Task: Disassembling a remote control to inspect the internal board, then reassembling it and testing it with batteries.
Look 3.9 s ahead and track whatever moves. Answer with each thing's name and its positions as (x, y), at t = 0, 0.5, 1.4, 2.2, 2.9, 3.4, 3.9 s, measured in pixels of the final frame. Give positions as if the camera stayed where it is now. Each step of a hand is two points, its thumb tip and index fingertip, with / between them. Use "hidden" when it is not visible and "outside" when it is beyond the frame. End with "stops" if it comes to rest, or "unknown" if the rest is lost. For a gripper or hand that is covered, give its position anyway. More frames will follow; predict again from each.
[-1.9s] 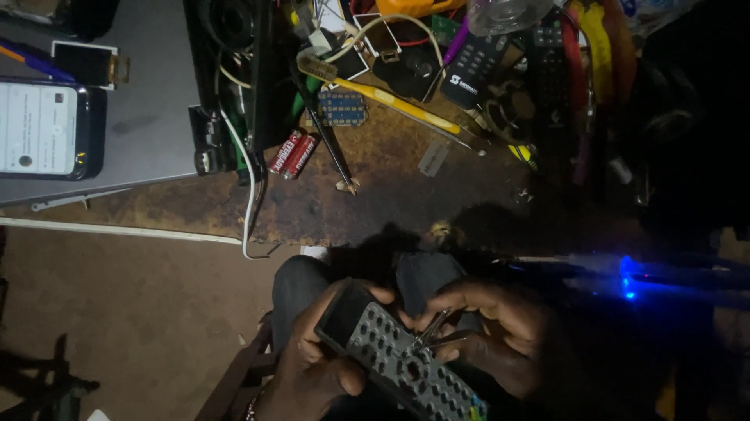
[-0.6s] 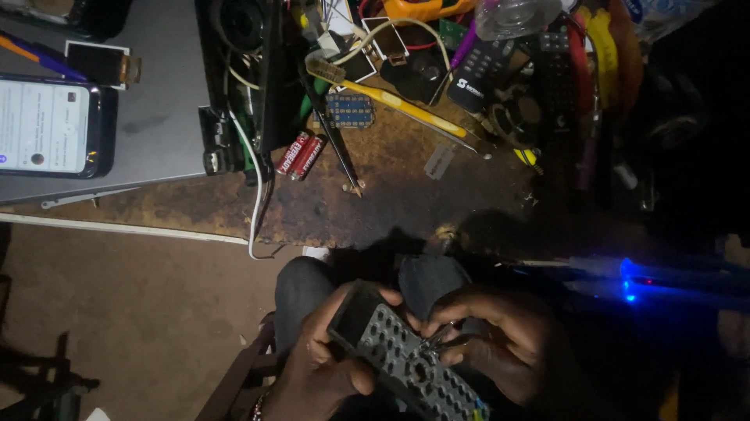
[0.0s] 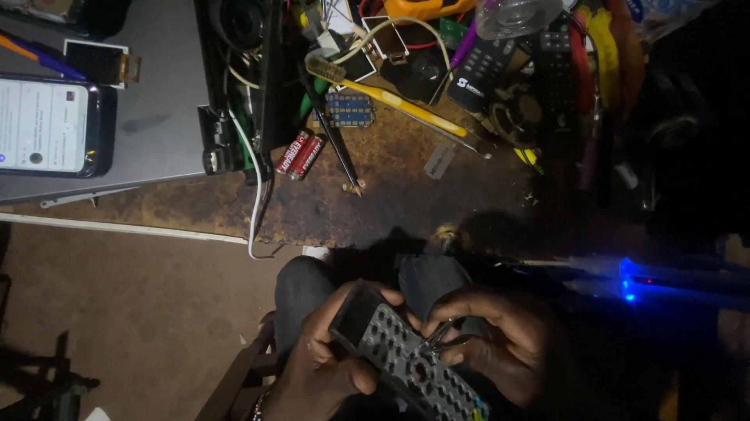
metal nail clipper: (441, 338) (439, 336) (439, 322) (437, 339) (444, 351) (441, 355) (444, 327)
left hand: (371, 357)/(399, 287) (369, 358)/(398, 290) (361, 348)/(396, 288) (362, 340)/(392, 285) (362, 345)/(396, 287) (365, 346)/(397, 289) (360, 337)/(396, 283)
right hand: (440, 350)/(432, 321) (435, 345)/(423, 330) (445, 343)/(439, 291) (442, 360)/(437, 321) (452, 355)/(439, 337) (446, 345)/(431, 343) (451, 347)/(451, 301)

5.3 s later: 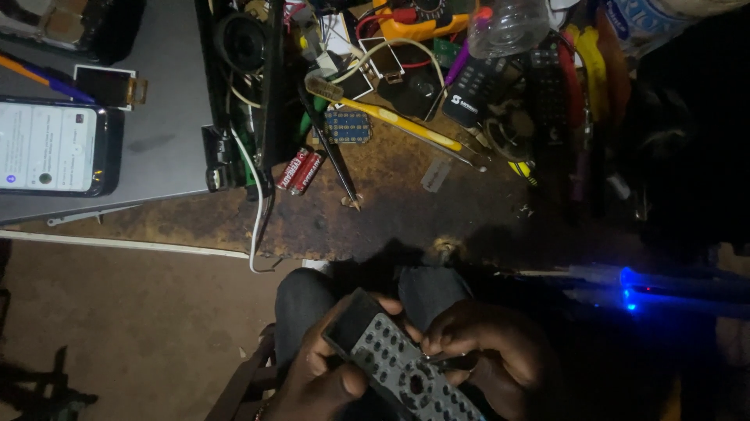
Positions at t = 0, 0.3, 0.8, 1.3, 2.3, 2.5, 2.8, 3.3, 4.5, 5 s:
grey and black remote control: (407, 372) (405, 369) (410, 370) (403, 312) (379, 273) (358, 256) (369, 244) (405, 237) (433, 219) (433, 219)
metal nail clipper: (449, 360) (450, 353) (450, 337) (424, 271) (375, 153) stops
razor blade: (435, 175) (435, 175) (435, 175) (441, 182) (452, 193) (452, 198) (455, 217) hidden (494, 221) (489, 222)
left hand: (359, 355)/(398, 299) (353, 341)/(396, 292) (351, 342)/(392, 296) (364, 325)/(365, 276) (352, 302)/(312, 260) (345, 293)/(294, 265) (362, 292)/(308, 262) (388, 301)/(354, 251) (397, 269)/(415, 233) (401, 243)/(425, 215)
right hand: (441, 369)/(445, 346) (454, 358)/(442, 334) (468, 342)/(455, 295) (416, 204)/(423, 178) (457, 207)/(459, 189) (454, 210)/(461, 198) (485, 238)/(459, 219) (472, 280)/(479, 233) (484, 229)/(474, 212) (480, 231)/(468, 215)

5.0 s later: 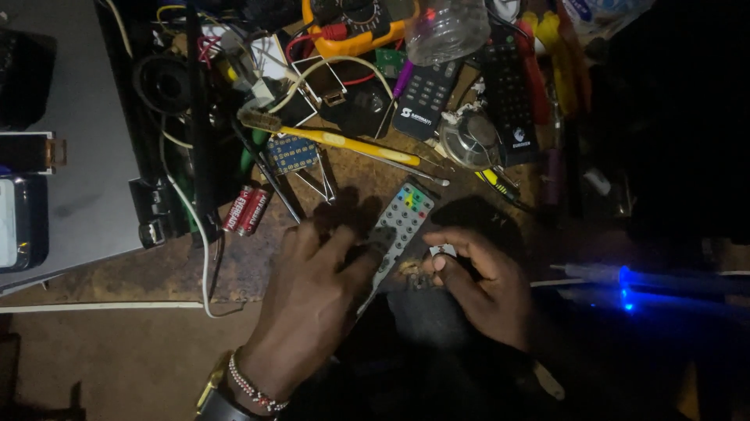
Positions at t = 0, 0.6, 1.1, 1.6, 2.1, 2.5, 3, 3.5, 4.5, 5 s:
razor blade: (443, 250) (442, 251) (451, 251) (438, 284) hidden hidden hidden hidden hidden hidden
left hand: (358, 278)/(376, 248) (334, 273)/(355, 272) (319, 284)/(329, 288) (329, 306)/(337, 309) (336, 324)/(349, 329) (342, 328)/(357, 332) (333, 326)/(362, 325) (316, 327)/(359, 325) (317, 341)/(368, 336) (364, 368)/(370, 344)
right hand: (437, 259)/(426, 241) (438, 260)/(427, 242) (447, 260)/(436, 239) (421, 305)/(423, 291) (354, 362)/(356, 338) (352, 356)/(354, 338) (364, 352)/(367, 318) (379, 343)/(367, 325) (380, 353)/(384, 355) (383, 350)/(388, 359)

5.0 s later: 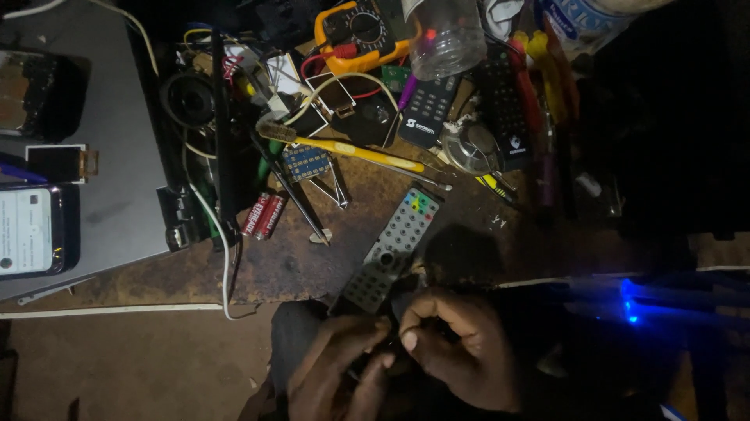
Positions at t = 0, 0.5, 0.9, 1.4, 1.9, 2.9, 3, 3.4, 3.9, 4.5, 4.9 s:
grey and black remote control: (388, 257) (388, 257) (388, 257) (388, 257) (388, 257) (388, 257) (395, 257) (399, 251) stops
left hand: (387, 350)/(390, 328) (387, 349)/(407, 347) (382, 349)/(396, 347) (386, 347)/(398, 355) (378, 346)/(381, 335) (348, 304)/(352, 296) (353, 303)/(361, 297) (371, 307)/(378, 304) (383, 320)/(383, 316) (361, 304)/(365, 297) (369, 301)/(377, 310)
right hand: (403, 333)/(407, 344) (395, 342)/(394, 352) (395, 347)/(401, 355) (398, 346)/(403, 352) (389, 358)/(389, 338) (433, 244)/(429, 243) (432, 247)/(425, 236) (426, 250)/(414, 227) (418, 262)/(419, 254) (428, 281)/(429, 266) (380, 314)/(378, 304)

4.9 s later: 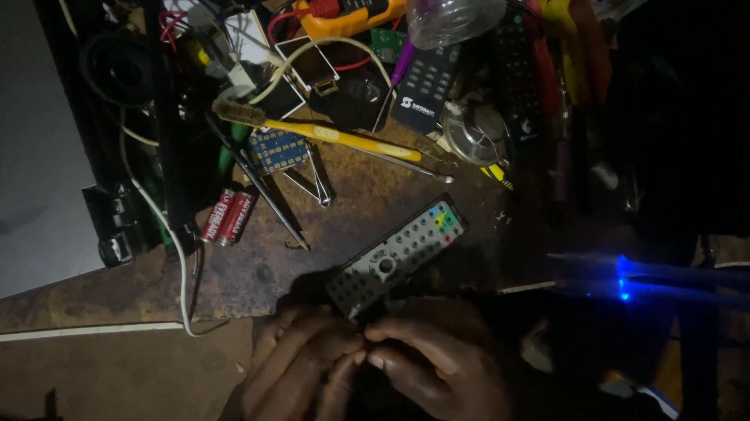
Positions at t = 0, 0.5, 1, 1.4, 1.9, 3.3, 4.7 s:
grey and black remote control: (390, 263) (390, 263) (390, 263) (390, 263) (381, 264) (367, 266) (365, 267)
left hand: (354, 340)/(365, 347) (356, 348)/(367, 351) (347, 352)/(362, 355) (350, 337)/(367, 327) (345, 253)/(376, 240) (341, 234)/(376, 222) (342, 235)/(373, 225)
right hand: (368, 353)/(366, 336) (373, 350)/(374, 350) (395, 325)/(389, 321) (443, 271)/(429, 230) (428, 256)/(422, 245) (382, 245)/(373, 242) (382, 248)/(371, 242)

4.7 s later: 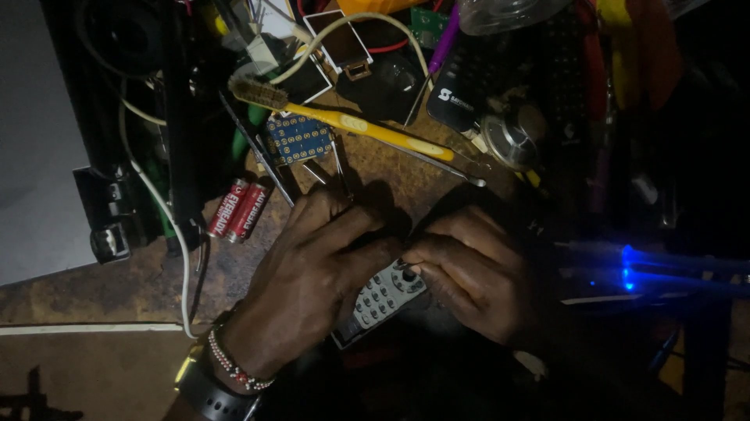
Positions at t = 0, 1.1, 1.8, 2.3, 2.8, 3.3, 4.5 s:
left hand: (373, 246)/(407, 237) (379, 244)/(405, 243) (378, 246)/(408, 236) (371, 266)/(388, 248) (372, 271)/(389, 249) (373, 275)/(386, 253) (367, 284)/(388, 262)
right hand: (420, 265)/(405, 256) (416, 267)/(399, 255) (410, 259)/(396, 250) stops

